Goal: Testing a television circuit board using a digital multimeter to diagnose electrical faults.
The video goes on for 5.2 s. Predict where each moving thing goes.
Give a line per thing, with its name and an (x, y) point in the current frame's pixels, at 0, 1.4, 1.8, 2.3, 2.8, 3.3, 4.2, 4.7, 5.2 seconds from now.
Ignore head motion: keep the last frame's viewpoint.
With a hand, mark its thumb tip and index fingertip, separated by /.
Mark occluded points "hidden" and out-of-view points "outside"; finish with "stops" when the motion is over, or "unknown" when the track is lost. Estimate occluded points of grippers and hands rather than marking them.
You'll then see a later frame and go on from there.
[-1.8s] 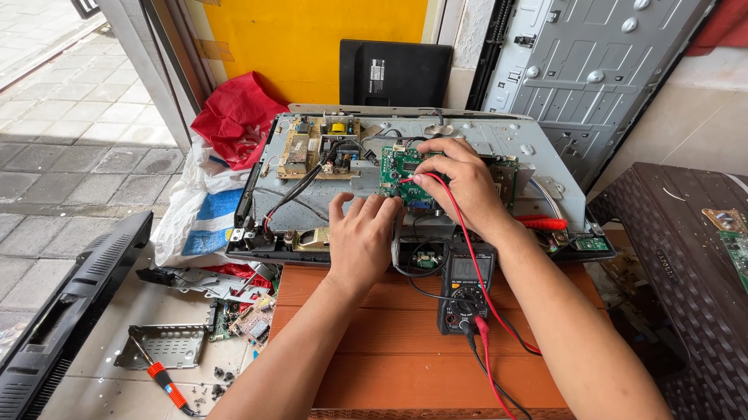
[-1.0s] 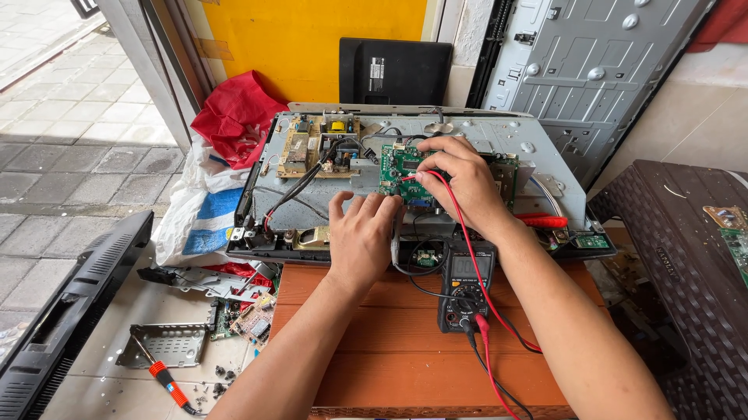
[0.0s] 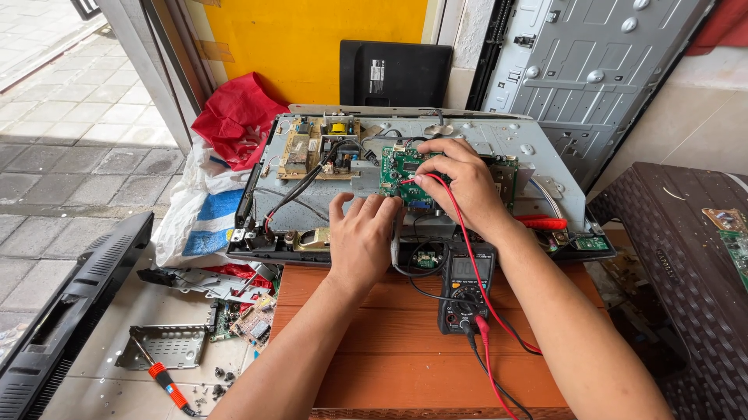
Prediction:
black multimeter probe: (396, 238) (362, 195) (361, 193) (363, 192) (364, 193) (363, 192) (363, 193) (345, 192) (351, 195)
left hand: (404, 211)/(398, 207) (391, 188)/(381, 186) (390, 189)/(382, 185) (392, 187)/(384, 185) (392, 187)/(384, 185) (393, 188)/(385, 186) (392, 188)/(386, 186) (373, 184)/(368, 183) (376, 192)/(372, 194)

